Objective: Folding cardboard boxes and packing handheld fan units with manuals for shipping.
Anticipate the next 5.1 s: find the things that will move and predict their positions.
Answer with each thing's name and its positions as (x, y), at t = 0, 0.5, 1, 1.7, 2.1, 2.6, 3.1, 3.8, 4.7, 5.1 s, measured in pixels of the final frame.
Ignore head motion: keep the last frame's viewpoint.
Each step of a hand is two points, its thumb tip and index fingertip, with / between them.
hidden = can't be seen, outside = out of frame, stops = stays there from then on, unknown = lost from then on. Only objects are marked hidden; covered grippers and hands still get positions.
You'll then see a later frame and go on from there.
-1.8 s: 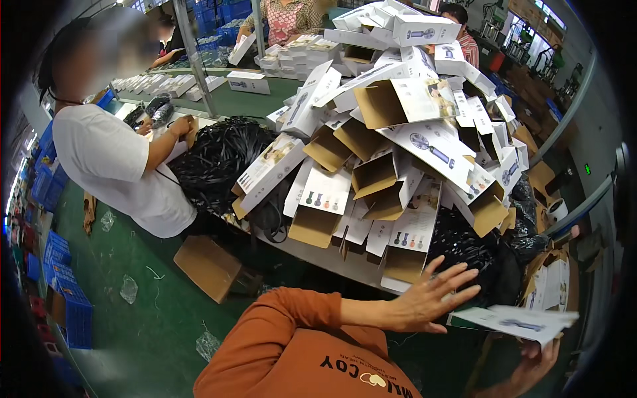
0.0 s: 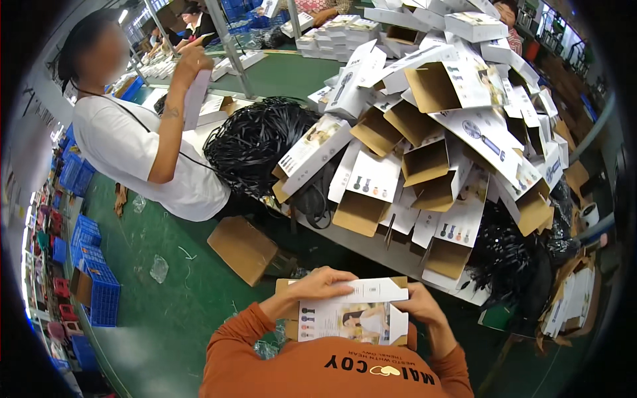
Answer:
white cardboard fan box: (346, 310) (344, 310) (353, 278) (364, 278) (369, 279) (368, 292) (373, 297) (304, 98) hidden hidden
left hand: (351, 289)/(358, 282) (330, 320)/(343, 299) (330, 286)/(347, 254) (364, 264)/(356, 244) (359, 263)/(357, 250) (360, 271)/(361, 260) (369, 287)/(374, 267) (302, 120)/(290, 101) (368, 110)/(353, 98) (408, 133)/(397, 113)
right hand: (389, 305)/(384, 294) (396, 300)/(385, 286) (379, 280)/(375, 262) (382, 261)/(385, 250) (389, 270)/(391, 249) (386, 279)/(380, 262) (388, 288)/(382, 285) (438, 283)/(437, 262) (542, 331)/(539, 339) (556, 320)/(554, 320)

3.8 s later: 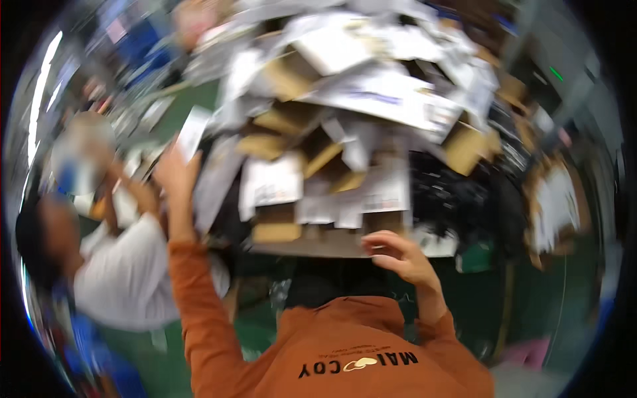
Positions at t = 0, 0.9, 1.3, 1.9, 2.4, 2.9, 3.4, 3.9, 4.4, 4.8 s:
white cardboard fan box: (192, 134) hidden hidden (188, 167) stops
white cardboard fan box: hidden (526, 210) (529, 206) (386, 228) (320, 306) (341, 269) (359, 269) (363, 274) (352, 287) (364, 285)
left hand: (196, 157)/(179, 144) (234, 126)/(220, 121) (267, 134)/(251, 120) (440, 247)/(436, 203) (354, 284)/(351, 275) (346, 282)/(334, 248) (337, 266)/(332, 249) (337, 266)/(345, 268) (335, 272)/(335, 259) (353, 306)/(347, 270)
right hand: (378, 258)/(368, 238) (533, 242)/(534, 250) (542, 227)/(540, 228) (469, 273)/(473, 289) (372, 295)/(363, 292) (401, 275)/(378, 248) (364, 267)/(364, 251) (376, 264)/(364, 247) (361, 283)/(352, 272) (371, 280)/(367, 274)

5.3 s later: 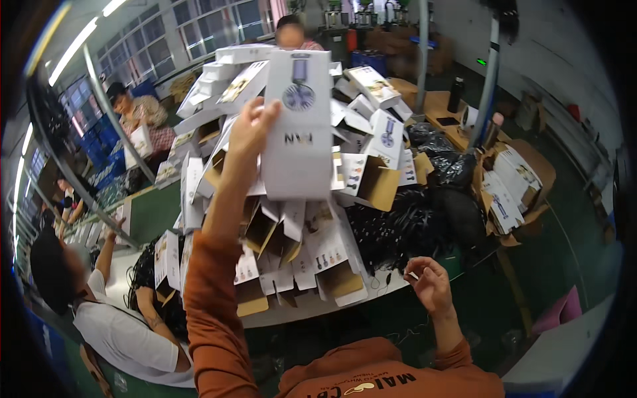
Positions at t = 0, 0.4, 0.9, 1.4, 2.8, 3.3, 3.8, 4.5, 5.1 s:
white cardboard fan box: (299, 124) (377, 86) stops
white cardboard fan box: hidden hidden (502, 205) (499, 205) (454, 205) (450, 199) (309, 336) (304, 371) (285, 323)
left hand: (271, 114)/(257, 107) (347, 239)/(348, 230) (341, 304)/(342, 301) (347, 311)/(348, 307) (333, 320)/(336, 317) (338, 303)/(335, 295) (330, 313)/(321, 304) (337, 371)/(328, 349) (267, 310)/(262, 305)
right hand: (426, 270)/(415, 262) (502, 246)/(500, 243) (505, 231)/(509, 238) (502, 232)/(503, 236) (494, 193)/(491, 194) (499, 179)/(499, 179) (363, 326)/(361, 319) (348, 348)/(346, 346) (317, 325)/(312, 289)

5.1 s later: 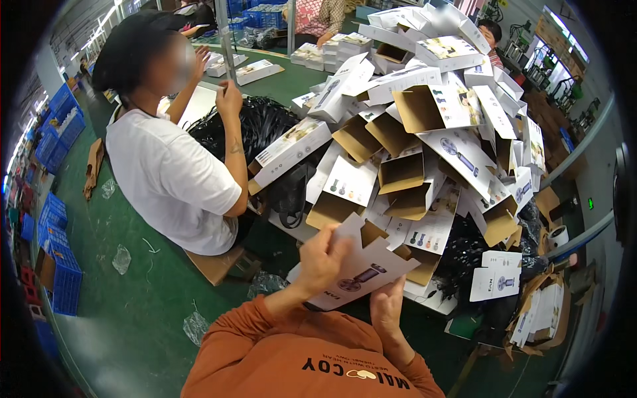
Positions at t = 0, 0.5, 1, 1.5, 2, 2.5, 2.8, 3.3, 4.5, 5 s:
white cardboard fan box: (353, 267) (350, 285) (352, 290) (350, 291) (359, 296) (345, 300) (345, 303) (355, 298) (452, 71) (460, 76)
left hand: (347, 243)/(341, 234) (355, 299)/(348, 253) (348, 274)/(344, 256) (346, 266)/(340, 252) (357, 284)/(358, 281) (342, 279)/(345, 269) (342, 284)/(347, 272) (347, 319)/(344, 276) (450, 56)/(442, 47) (441, 88)/(438, 74)
right hand: (386, 291)/(392, 253) (375, 274)/(383, 252) (381, 272)/(381, 264) (368, 279)/(373, 265) (378, 288)/(384, 267) (368, 290)/(359, 274) (363, 294)/(360, 286) (368, 292)/(361, 280) (484, 296)/(488, 283) (497, 292)/(496, 294)

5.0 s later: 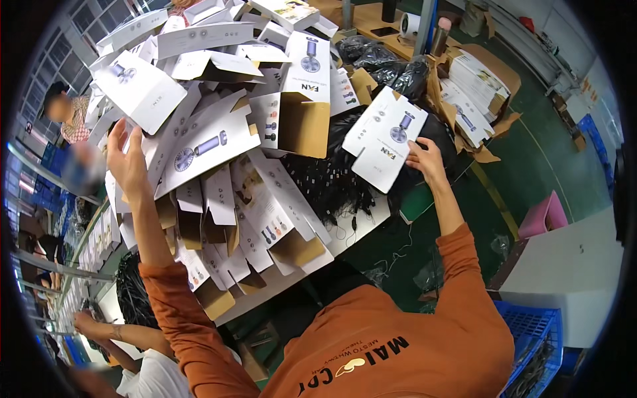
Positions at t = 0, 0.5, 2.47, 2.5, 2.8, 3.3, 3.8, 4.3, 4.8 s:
white cardboard fan box: (385, 137) (381, 173) (312, 346) (311, 346) (314, 347) (302, 352) (316, 353) (271, 348) (221, 307)
left hand: (136, 128)/(126, 120) (290, 213)/(253, 173) (326, 349)/(306, 320) (325, 350)/(303, 320) (321, 359)/(301, 338) (307, 359)/(286, 336) (327, 365)/(304, 334) (276, 362)/(257, 340) (207, 332)/(183, 300)
right hand: (410, 143)/(413, 141) (397, 237)/(395, 215) (336, 326)/(330, 320) (337, 325)/(333, 320) (337, 319)/(333, 314) (334, 314)/(322, 312) (333, 347)/(323, 347) (302, 306)/(286, 288) (205, 312)/(188, 266)

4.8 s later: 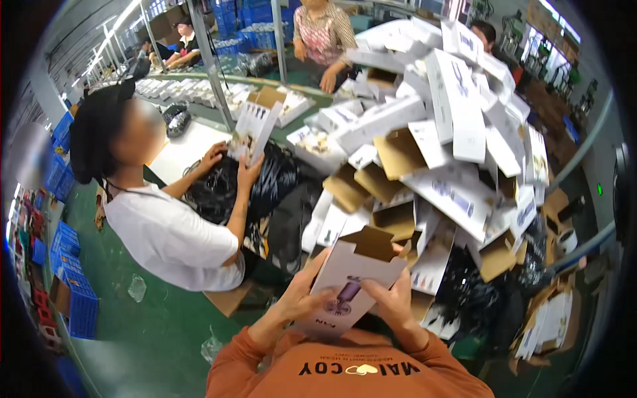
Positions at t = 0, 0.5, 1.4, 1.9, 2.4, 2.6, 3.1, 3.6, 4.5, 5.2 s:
white cardboard fan box: (348, 284) (297, 204) (270, 226) (278, 230) (285, 231) (288, 232) (264, 195) (263, 278) (186, 148) (291, 98)
left hand: (334, 292)/(334, 250) (292, 207)/(282, 193) (257, 213)/(246, 198) (278, 231)/(264, 218) (287, 234)/(273, 206) (291, 239)/(278, 210) (263, 233)/(245, 187) (236, 269)/(257, 265) (188, 158)/(213, 146) (263, 124)/(290, 113)
right hand: (357, 283)/(380, 244) (304, 182)/(319, 162) (291, 213)/(281, 198) (293, 206)/(282, 200) (288, 219)/(290, 212) (288, 221)/(291, 214) (285, 201)/(266, 159) (289, 175)/(288, 175) (305, 1)/(294, 9) (312, 126)/(314, 144)

